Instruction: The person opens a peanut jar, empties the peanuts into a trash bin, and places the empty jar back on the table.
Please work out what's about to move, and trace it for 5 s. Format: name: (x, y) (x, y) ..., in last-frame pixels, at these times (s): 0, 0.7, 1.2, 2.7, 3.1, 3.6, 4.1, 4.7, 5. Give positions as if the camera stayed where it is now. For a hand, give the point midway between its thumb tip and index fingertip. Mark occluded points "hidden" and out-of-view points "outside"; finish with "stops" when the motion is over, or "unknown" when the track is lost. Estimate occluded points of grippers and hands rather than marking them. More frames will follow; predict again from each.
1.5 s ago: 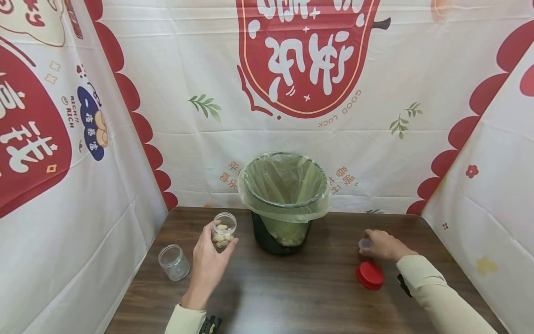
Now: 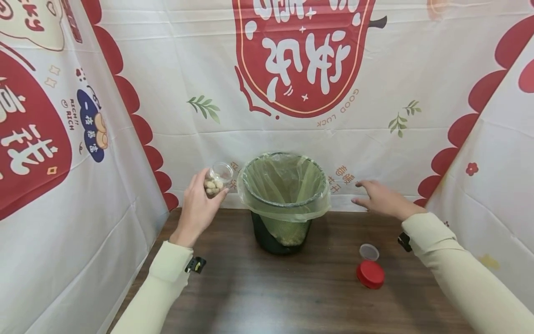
small clear plastic jar: (218, 180) (242, 148) (256, 149) (254, 157) (255, 157) (256, 153) (260, 143) (257, 159) (255, 153)
peanuts: (214, 186) (237, 150) (250, 152) (271, 178) hidden hidden hidden hidden hidden
left hand: (228, 179) (249, 148) (261, 148) (262, 151) (262, 153) (263, 149) (261, 138) (261, 154) (261, 148)
right hand: (362, 192) (333, 153) (320, 159) (322, 167) stops

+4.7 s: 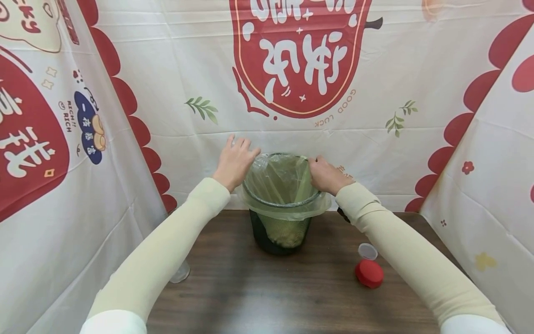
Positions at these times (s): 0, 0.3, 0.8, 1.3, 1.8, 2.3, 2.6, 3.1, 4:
small clear plastic jar: (255, 160) (253, 153) (258, 150) (256, 161) (253, 157) (248, 148) (234, 151) (215, 197) (206, 251)
left hand: (259, 154) (260, 148) (260, 146) (258, 156) (254, 150) (246, 146) (237, 153) (225, 197) (216, 251)
right hand: (320, 167) (320, 167) (321, 167) (320, 167) (318, 164) (326, 162) (334, 167) (346, 198) (345, 243)

